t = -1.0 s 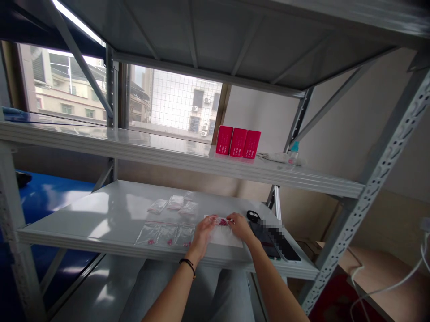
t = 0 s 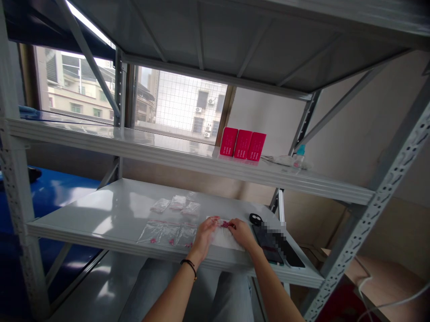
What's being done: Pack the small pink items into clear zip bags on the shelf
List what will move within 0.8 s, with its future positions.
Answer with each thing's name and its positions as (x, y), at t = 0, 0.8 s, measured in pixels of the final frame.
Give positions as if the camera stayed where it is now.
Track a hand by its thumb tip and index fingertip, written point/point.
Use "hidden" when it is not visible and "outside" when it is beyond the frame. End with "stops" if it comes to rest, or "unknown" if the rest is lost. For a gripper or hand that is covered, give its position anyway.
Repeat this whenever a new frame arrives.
right hand: (230, 226)/(228, 227) (223, 215)/(216, 217)

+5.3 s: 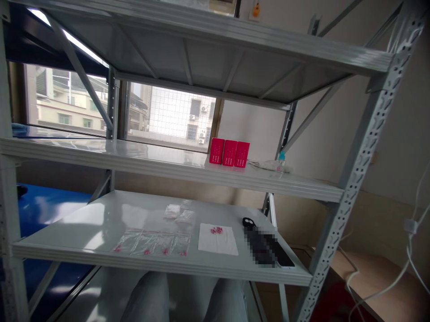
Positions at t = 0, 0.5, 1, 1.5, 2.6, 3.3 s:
clear zip bag: hidden outside (197, 307) (209, 234) stops

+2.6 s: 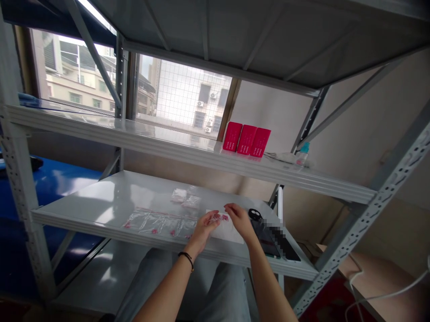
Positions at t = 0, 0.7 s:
right hand: (227, 209)/(223, 209) (229, 217)/(227, 219)

